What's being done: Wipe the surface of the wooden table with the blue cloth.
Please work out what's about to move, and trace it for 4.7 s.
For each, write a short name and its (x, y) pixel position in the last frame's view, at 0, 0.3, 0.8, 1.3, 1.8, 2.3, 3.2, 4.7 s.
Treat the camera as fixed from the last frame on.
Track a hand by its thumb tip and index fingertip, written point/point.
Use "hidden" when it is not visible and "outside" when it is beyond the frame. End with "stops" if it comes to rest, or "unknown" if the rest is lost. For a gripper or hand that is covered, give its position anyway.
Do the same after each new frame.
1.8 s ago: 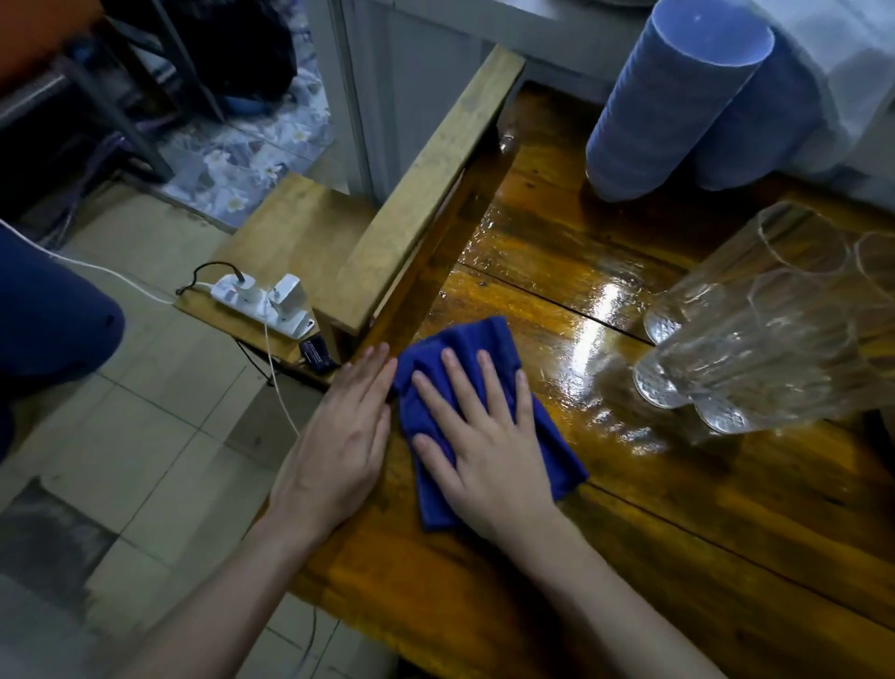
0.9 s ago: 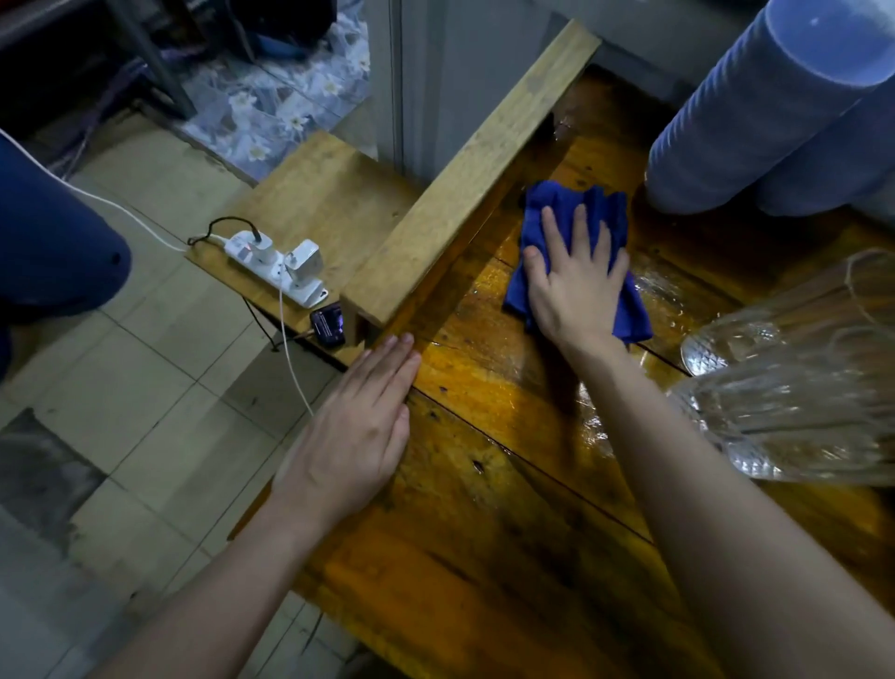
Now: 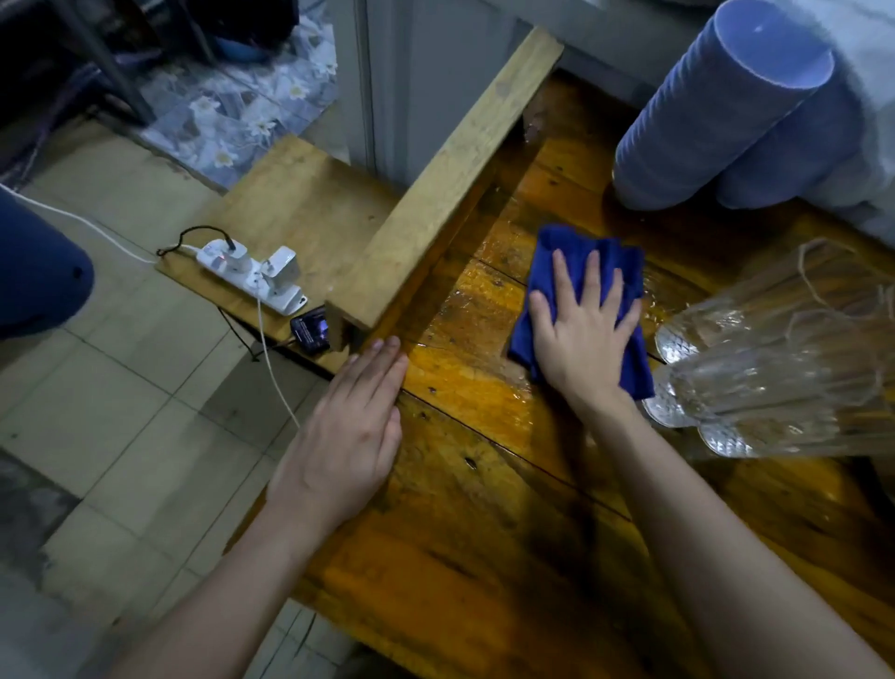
blue cloth: (583, 311) (518, 285) (564, 395) (465, 476) (562, 515) (450, 591) (452, 552) (517, 356)
left hand: (397, 405)/(401, 351) (397, 404)/(398, 350) (394, 398)/(387, 343) (379, 398)/(386, 352) (365, 413)/(380, 372) (337, 474)/(357, 423) stops
right hand: (538, 295)/(562, 257) (456, 286)/(476, 245) (517, 394)/(529, 341) (409, 500)/(420, 431) (498, 492)/(527, 432) (399, 608)/(420, 527) (385, 562)/(408, 484) (450, 349)/(475, 298)

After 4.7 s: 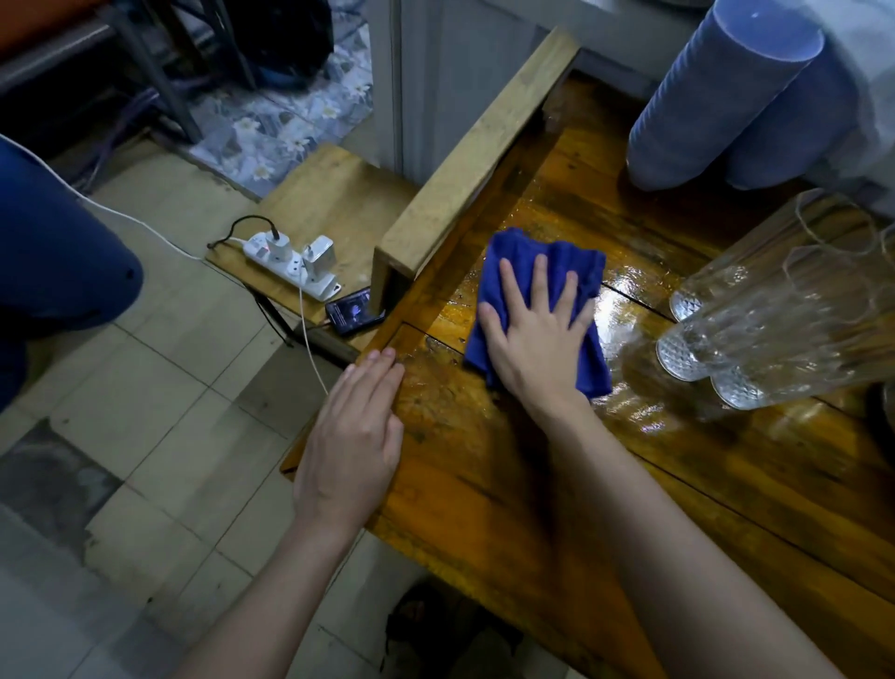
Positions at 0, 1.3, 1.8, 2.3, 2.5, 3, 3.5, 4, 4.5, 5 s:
blue cloth: (541, 314) (504, 351) (589, 314) (536, 289) (528, 373) (666, 509) (585, 525) (754, 534) (698, 586) (557, 477)
left hand: (386, 406)/(396, 363) (420, 371)/(424, 344) (461, 327)/(462, 290) (453, 320)/(461, 280) (453, 319)/(459, 281) (466, 344)/(479, 321) (504, 451)/(512, 400) (507, 452)/(515, 404) (507, 453)/(518, 406) (431, 413)/(437, 375)
right hand: (480, 305)/(502, 263) (462, 365)/(463, 309) (538, 295)/(565, 257) (488, 288)/(500, 247) (474, 376)/(488, 325) (601, 488)/(631, 434) (529, 519)/(554, 456) (666, 492)/(709, 447) (632, 578)/(664, 506) (492, 480)/(523, 416)

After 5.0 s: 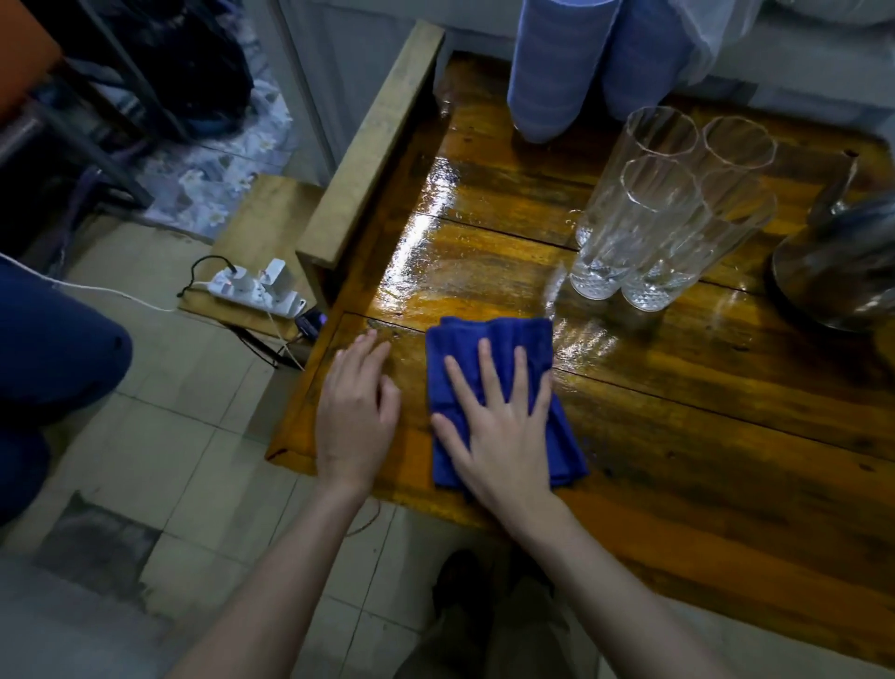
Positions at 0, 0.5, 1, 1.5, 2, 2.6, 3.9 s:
blue cloth: (496, 403) (463, 420) (428, 318) (471, 216) (460, 391) (499, 423) (809, 484)
left hand: (380, 378)/(379, 346) (355, 365)/(359, 323) (347, 357)/(349, 317) (348, 357)/(351, 318) (349, 356)/(350, 317) (416, 395)/(423, 356) (605, 405)/(608, 363)
right hand: (442, 419)/(459, 361) (427, 465)/(411, 406) (399, 345)/(376, 302) (433, 220)/(439, 187) (429, 412)/(430, 359) (454, 434)/(472, 379) (747, 459)/(782, 418)

